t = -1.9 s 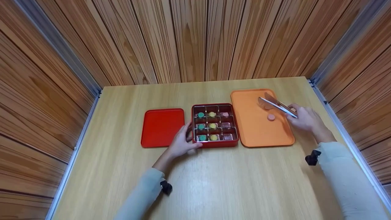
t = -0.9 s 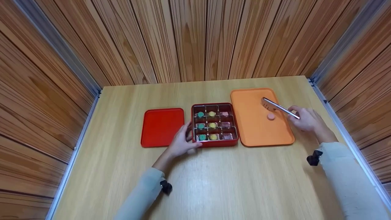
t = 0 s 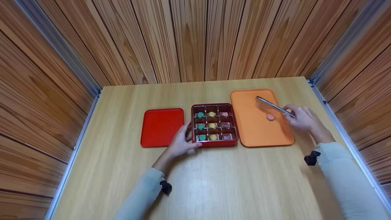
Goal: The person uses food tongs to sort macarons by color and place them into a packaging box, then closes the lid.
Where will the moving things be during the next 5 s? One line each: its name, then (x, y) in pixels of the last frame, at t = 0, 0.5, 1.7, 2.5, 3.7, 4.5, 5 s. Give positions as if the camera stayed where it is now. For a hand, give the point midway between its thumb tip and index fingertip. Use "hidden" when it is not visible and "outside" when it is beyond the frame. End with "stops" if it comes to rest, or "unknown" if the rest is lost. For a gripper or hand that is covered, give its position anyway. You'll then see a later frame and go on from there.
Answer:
metal food tongs: (283, 110) (276, 110) (259, 113) (249, 118) (248, 119) (254, 116) (261, 114)
pink macaron: (263, 104) (254, 104) (237, 112) (226, 119) (226, 125) stops
right hand: (286, 114) (280, 114) (264, 117) (256, 122) (254, 122) (262, 120) (269, 117)

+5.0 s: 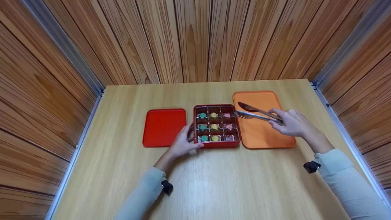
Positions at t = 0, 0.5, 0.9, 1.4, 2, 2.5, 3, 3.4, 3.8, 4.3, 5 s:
metal food tongs: (263, 116) (272, 116) (278, 117) (284, 119) (291, 121) (294, 121) (294, 121) (293, 120) (288, 118) (281, 119) (271, 119)
pink macaron: hidden hidden (273, 119) (273, 119) (273, 119) (274, 118) (274, 118) (272, 115) (267, 114) (259, 114) (248, 116)
right hand: (271, 119) (281, 121) (286, 122) (293, 124) (299, 126) (300, 127) (300, 126) (298, 125) (294, 124) (287, 124) (278, 124)

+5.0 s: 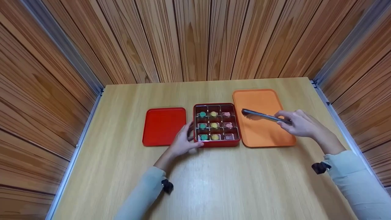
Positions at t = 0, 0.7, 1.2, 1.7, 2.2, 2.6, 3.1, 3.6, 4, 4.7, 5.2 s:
metal food tongs: (271, 117) (259, 123) (255, 128) (252, 131) (252, 130) (253, 128) (253, 122) (264, 119) (272, 116) (286, 110) (299, 108)
pink macaron: (248, 115) (235, 122) (232, 130) (229, 133) (229, 136) stops
right hand: (278, 123) (266, 127) (262, 132) (260, 135) (260, 135) (260, 133) (260, 126) (271, 123) (279, 121) (293, 116) (305, 113)

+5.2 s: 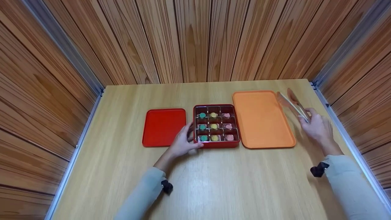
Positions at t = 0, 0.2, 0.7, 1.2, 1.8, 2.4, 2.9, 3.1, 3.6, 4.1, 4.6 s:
metal food tongs: (299, 109) (301, 111) (301, 115) (299, 116) stops
left hand: (201, 132) (201, 132) (201, 131) (201, 132) (202, 132) (200, 124) (190, 114) (183, 112) (166, 111) (159, 119) (154, 128)
right hand: (304, 114) (306, 115) (306, 118) (305, 120) (304, 121) (299, 109) (281, 102) (270, 100) (239, 99) (213, 103) (191, 108)

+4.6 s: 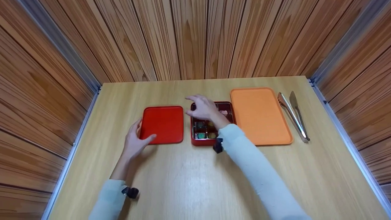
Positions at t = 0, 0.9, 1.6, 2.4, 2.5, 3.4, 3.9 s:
red square box lid: (162, 125) (162, 125) (160, 127) (157, 132) stops
left hand: (151, 126) (150, 130) (150, 132) (147, 139) (147, 139) (148, 142) (148, 143)
right hand: (188, 105) (173, 110) (172, 115) (173, 118) (173, 117) (170, 115) (174, 117)

